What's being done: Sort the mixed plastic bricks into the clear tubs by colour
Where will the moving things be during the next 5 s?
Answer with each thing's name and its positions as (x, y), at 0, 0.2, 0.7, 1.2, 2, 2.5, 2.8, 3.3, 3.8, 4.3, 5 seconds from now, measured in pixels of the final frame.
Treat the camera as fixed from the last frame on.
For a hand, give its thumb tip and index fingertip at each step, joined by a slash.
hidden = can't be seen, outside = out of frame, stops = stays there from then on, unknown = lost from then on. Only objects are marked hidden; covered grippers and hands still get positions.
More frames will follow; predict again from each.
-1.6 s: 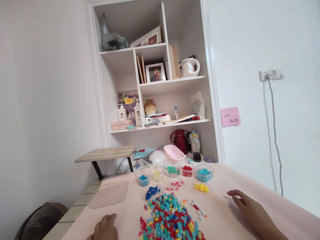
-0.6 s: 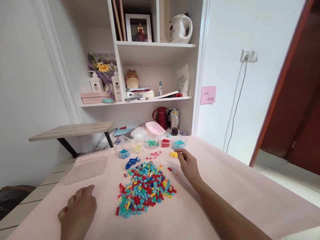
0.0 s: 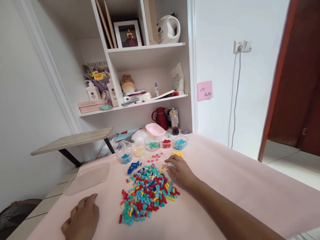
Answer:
left hand: (92, 205)/(96, 196) (93, 205)/(97, 196) (93, 203)/(97, 195) (94, 204)/(96, 195) (95, 204)/(97, 196) (93, 203)/(96, 196) (94, 203)/(96, 196) (96, 202)/(101, 195) (96, 201)/(101, 195) (97, 203)/(102, 196) (96, 206)/(102, 197)
right hand: (171, 168)/(165, 164) (171, 169)/(165, 165) (177, 168)/(170, 170) (175, 173)/(173, 176) (169, 180)/(165, 176) (169, 182)/(167, 182) (173, 166)/(169, 171) (178, 168)/(173, 168) (176, 172)/(173, 172) (170, 175)/(170, 176) (168, 173)/(169, 174)

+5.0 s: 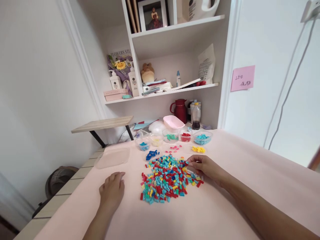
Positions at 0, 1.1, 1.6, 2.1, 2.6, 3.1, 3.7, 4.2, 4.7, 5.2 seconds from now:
left hand: (120, 180)/(124, 175) (133, 178)/(131, 173) (149, 167)/(146, 162) (150, 166)/(155, 162) (130, 165)/(134, 158) (137, 162)/(145, 157) (141, 165)/(140, 160) (153, 170)/(149, 162) unknown
right hand: (189, 164)/(189, 165) (189, 163)/(190, 164) (190, 162)/(190, 164) (190, 162)/(191, 163) (190, 162)/(190, 163) (190, 162)/(190, 163) (190, 163)/(191, 164) (190, 163)/(191, 164) (195, 160)/(194, 160) (201, 168)/(197, 164)

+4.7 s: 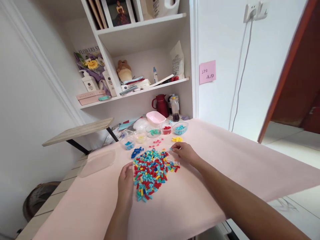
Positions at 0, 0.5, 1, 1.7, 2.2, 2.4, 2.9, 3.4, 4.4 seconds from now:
small light blue brick: hidden hidden (174, 153) (170, 150) (175, 143) stops
right hand: (173, 151)/(172, 151) (179, 157)/(175, 153) (177, 156)/(175, 155) (173, 151)/(172, 150) (177, 145)/(175, 141) stops

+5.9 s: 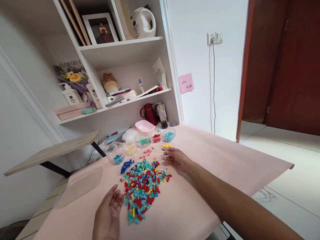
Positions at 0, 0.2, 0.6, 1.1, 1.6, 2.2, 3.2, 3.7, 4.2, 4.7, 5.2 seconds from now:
small light blue brick: (165, 151) (165, 152) (163, 153) (166, 132) hidden hidden hidden hidden hidden hidden hidden
left hand: (115, 192)/(116, 188) (115, 192)/(116, 187) (115, 192)/(116, 188) (116, 190)/(117, 190) (116, 194)/(117, 191) (115, 195)/(115, 191) (116, 199)/(117, 192) stops
right hand: (165, 153)/(164, 149) (165, 153)/(164, 150) (164, 154)/(163, 152) (168, 133)/(167, 133) (165, 129)/(163, 128) (170, 180)/(161, 171) (166, 163)/(165, 165) (167, 163)/(165, 166) (168, 165)/(167, 164) (171, 169)/(168, 169) (171, 158)/(170, 163)

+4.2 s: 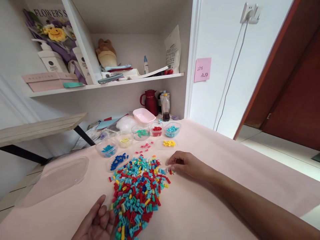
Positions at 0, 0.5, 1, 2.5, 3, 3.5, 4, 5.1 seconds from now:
small pale yellow brick: hidden hidden (176, 171) (174, 171) (172, 170) (149, 158) hidden hidden
left hand: (102, 207)/(103, 199) (100, 207)/(102, 199) (101, 207)/(102, 198) (95, 178)/(99, 173) (97, 178)/(101, 173) (98, 178)/(103, 174) (96, 177)/(102, 172) (101, 173)/(105, 171)
right hand: (172, 168)/(169, 166) (174, 173)/(170, 171) (176, 160)/(173, 165) (177, 175)/(177, 170) (175, 172)/(177, 171) (151, 158)/(151, 156) (127, 134)/(126, 131) (163, 163)/(160, 162)

